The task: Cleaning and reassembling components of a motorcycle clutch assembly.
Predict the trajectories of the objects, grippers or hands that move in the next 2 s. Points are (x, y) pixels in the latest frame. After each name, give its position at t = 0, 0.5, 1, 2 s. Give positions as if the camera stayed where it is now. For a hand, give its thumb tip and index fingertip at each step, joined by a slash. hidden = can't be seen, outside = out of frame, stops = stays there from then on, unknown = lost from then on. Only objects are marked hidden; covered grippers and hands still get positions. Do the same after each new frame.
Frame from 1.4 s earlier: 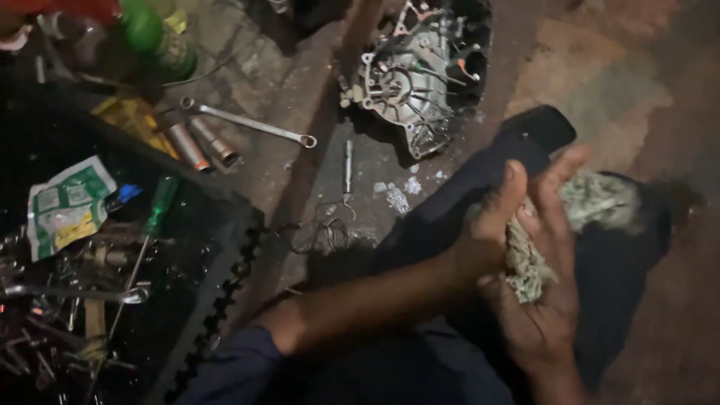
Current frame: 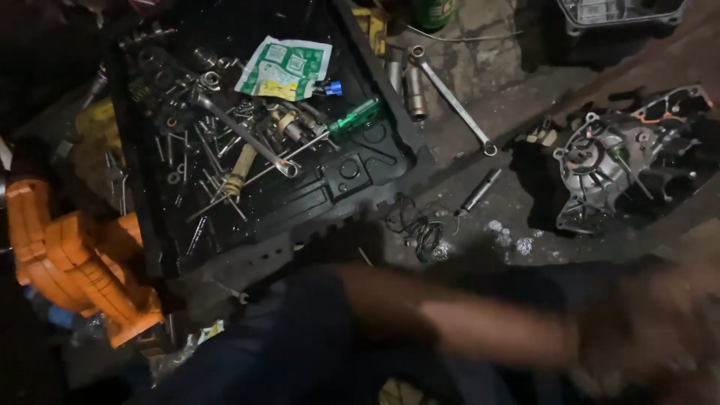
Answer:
pale crumpled cleaning rag: hidden hidden (484, 345) (542, 325)
left hand: (680, 310)/(681, 277) (661, 282)/(639, 279) (552, 364)/(514, 346) (632, 284)/(602, 311)

